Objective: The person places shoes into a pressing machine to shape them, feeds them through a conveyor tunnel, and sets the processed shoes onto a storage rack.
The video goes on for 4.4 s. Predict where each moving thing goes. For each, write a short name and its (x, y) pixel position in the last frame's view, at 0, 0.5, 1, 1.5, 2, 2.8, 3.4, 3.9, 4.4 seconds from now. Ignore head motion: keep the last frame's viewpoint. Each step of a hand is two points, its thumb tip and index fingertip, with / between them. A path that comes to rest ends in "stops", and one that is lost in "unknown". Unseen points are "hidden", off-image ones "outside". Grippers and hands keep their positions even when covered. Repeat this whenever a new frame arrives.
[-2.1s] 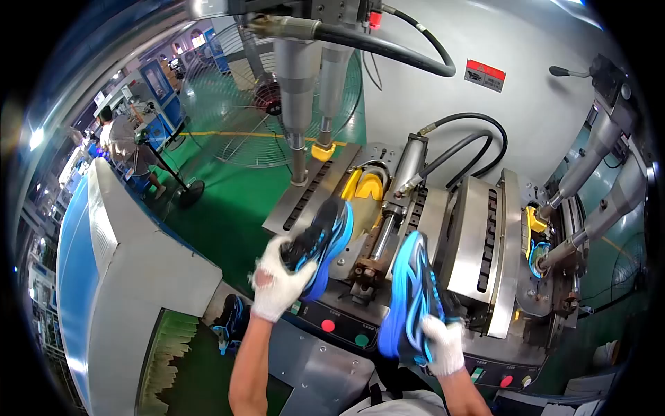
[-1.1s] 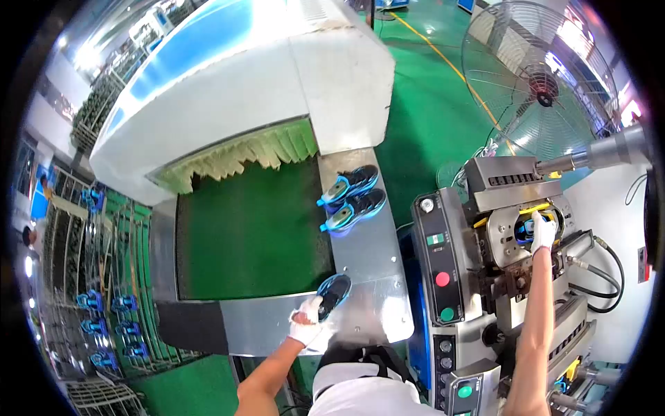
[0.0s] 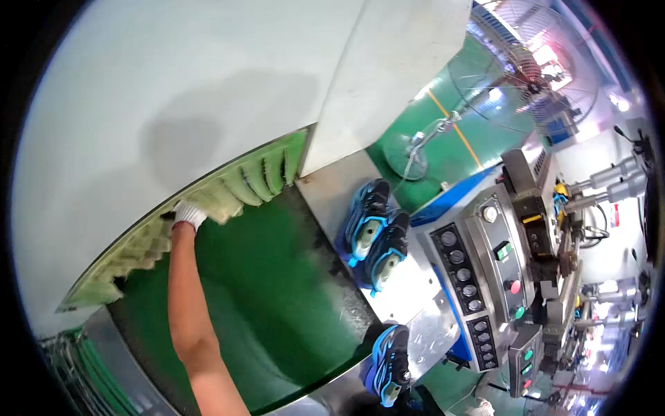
black and blue sneaker: (569, 319) (569, 319) (569, 319) (569, 319) (555, 312) (485, 370) (443, 356) (434, 355) (446, 366)
black and blue sneaker: hidden (237, 254) (487, 392) (564, 389) (546, 401) (566, 314) (576, 336) stops
left hand: (205, 205)/(197, 200) (232, 246)/(213, 236) (441, 408)/(445, 386) (577, 351)/(585, 341) (551, 315)/(557, 299) (478, 386)/(467, 372) (440, 379)/(422, 366) (415, 379)/(417, 372) (431, 361)/(423, 365)
right hand: (468, 408)/(473, 401) (445, 391)/(454, 376) (490, 409)/(511, 374) (536, 398)/(533, 387) (528, 413)/outside (552, 304)/(550, 307) (499, 349)/(520, 333) (417, 381)/(436, 362) (443, 380)/(443, 370)

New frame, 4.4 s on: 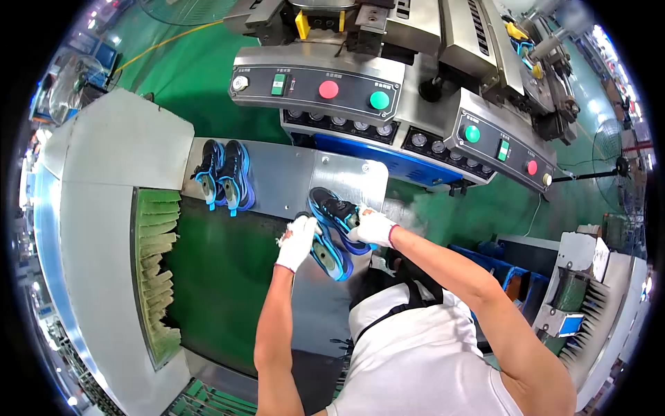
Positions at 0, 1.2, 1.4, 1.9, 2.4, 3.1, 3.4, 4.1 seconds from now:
black and blue sneaker: (324, 250) (487, 251) (564, 280) (581, 297) hidden hidden hidden hidden
black and blue sneaker: (341, 218) (542, 290) (561, 345) (580, 338) hidden hidden hidden hidden
left hand: (312, 225)/(315, 232) (512, 286)/(491, 246) (573, 308)/(583, 282) (579, 306)/(584, 291) (273, 248)/(265, 246) unknown
right hand: (352, 233)/(359, 221) (535, 306)/(531, 303) (553, 347)/(551, 354) (582, 333)/(583, 342) (488, 235)/(489, 223) unknown

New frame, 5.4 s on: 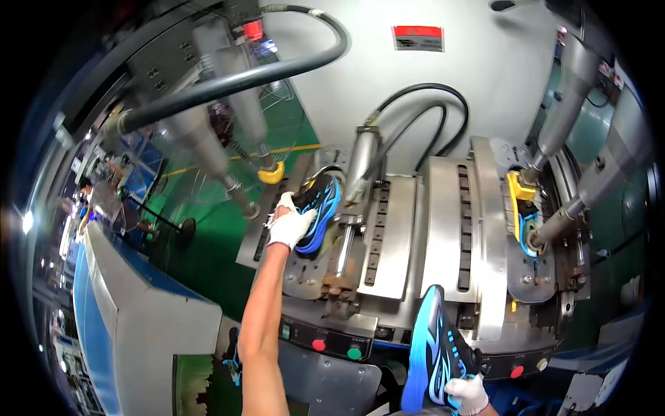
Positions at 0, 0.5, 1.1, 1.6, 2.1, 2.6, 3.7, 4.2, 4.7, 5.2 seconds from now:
black and blue sneaker: (317, 211) (284, 387) outside (308, 414) outside outside outside outside stops
black and blue sneaker: (528, 229) (528, 229) (528, 229) (528, 229) (528, 229) (528, 229) (528, 229) (528, 229) (506, 242) (506, 244)
black and blue sneaker: (439, 354) (301, 231) (331, 216) (303, 219) stops
left hand: (312, 214)/(290, 198) (280, 400)/(265, 391) outside outside outside outside outside outside outside outside
right hand: (446, 385)/(447, 359) (299, 226)/(299, 223) (320, 219)/(325, 214) (276, 322)/(274, 288) outside/(316, 413) outside outside/(413, 405) (520, 294)/(532, 272) (524, 228)/(517, 222) (508, 243)/(513, 228)

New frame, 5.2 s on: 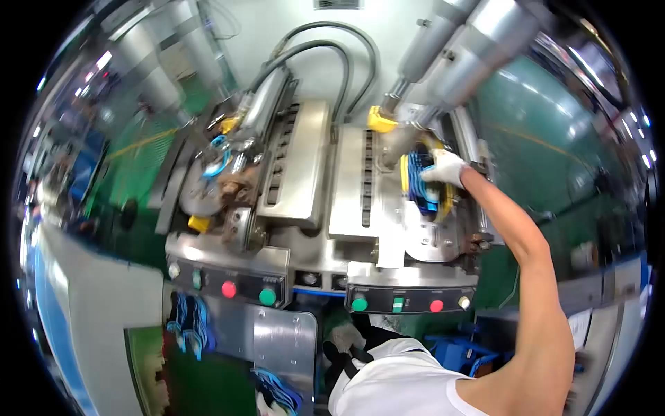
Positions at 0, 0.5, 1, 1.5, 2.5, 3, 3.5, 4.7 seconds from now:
black and blue sneaker: (277, 391) (269, 385) (262, 392) outside outside stops
black and blue sneaker: (423, 180) (441, 182) (289, 362) (237, 326) (230, 335) stops
black and blue sneaker: hidden hidden hidden hidden hidden hidden (171, 370) (258, 390)
left hand: (274, 401)/(260, 394) (280, 401)/(257, 401) (267, 411)/(253, 408) outside outside (160, 381)/(156, 379) (164, 363)/(160, 361) (233, 381)/(243, 372)
right hand: (423, 177)/(430, 165) (448, 175)/(446, 170) (281, 360)/(282, 338) (228, 330)/(244, 316) (307, 362)/(308, 342) (341, 394)/(352, 378) outside/(354, 413) (263, 412)/(256, 385)

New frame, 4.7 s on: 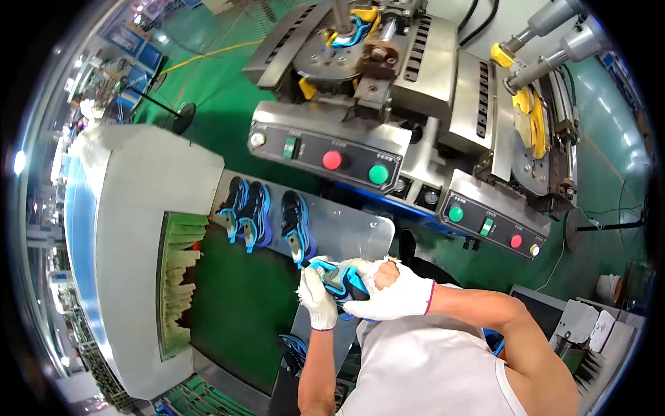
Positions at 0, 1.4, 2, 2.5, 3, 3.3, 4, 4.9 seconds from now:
black and blue sneaker: (350, 31) (366, 42) (278, 133) (285, 252) (294, 310) (296, 310) (286, 217) (309, 236)
black and blue sneaker: (341, 283) (486, 187) (368, 56) (354, 47) (345, 41) stops
left hand: (308, 269)/(321, 261) (369, 51)/(349, 35) (273, 163)/(245, 144) unknown
right hand: (351, 308)/(346, 272) (501, 211)/(497, 193) (381, 67)/(383, 62) unknown

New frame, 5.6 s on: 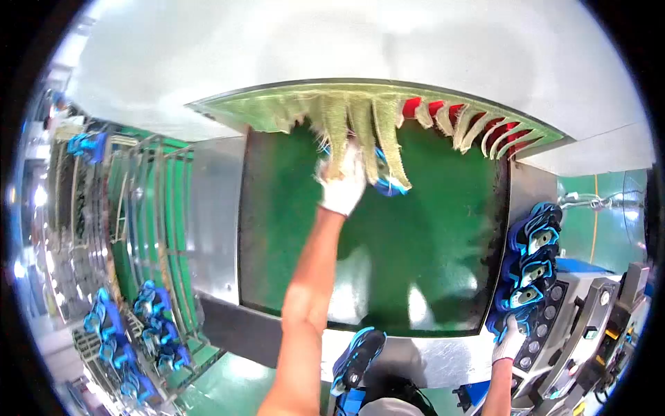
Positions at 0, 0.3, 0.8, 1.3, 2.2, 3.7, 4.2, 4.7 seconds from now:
black and blue sneaker: (372, 170) outside hidden hidden hidden hidden hidden hidden
black and blue sneaker: hidden hidden hidden hidden hidden hidden (460, 286) outside
left hand: (361, 157)/(356, 141) (449, 322)/(451, 311) unknown
right hand: (512, 316)/(516, 314) (486, 365)/(500, 349) outside outside outside unknown

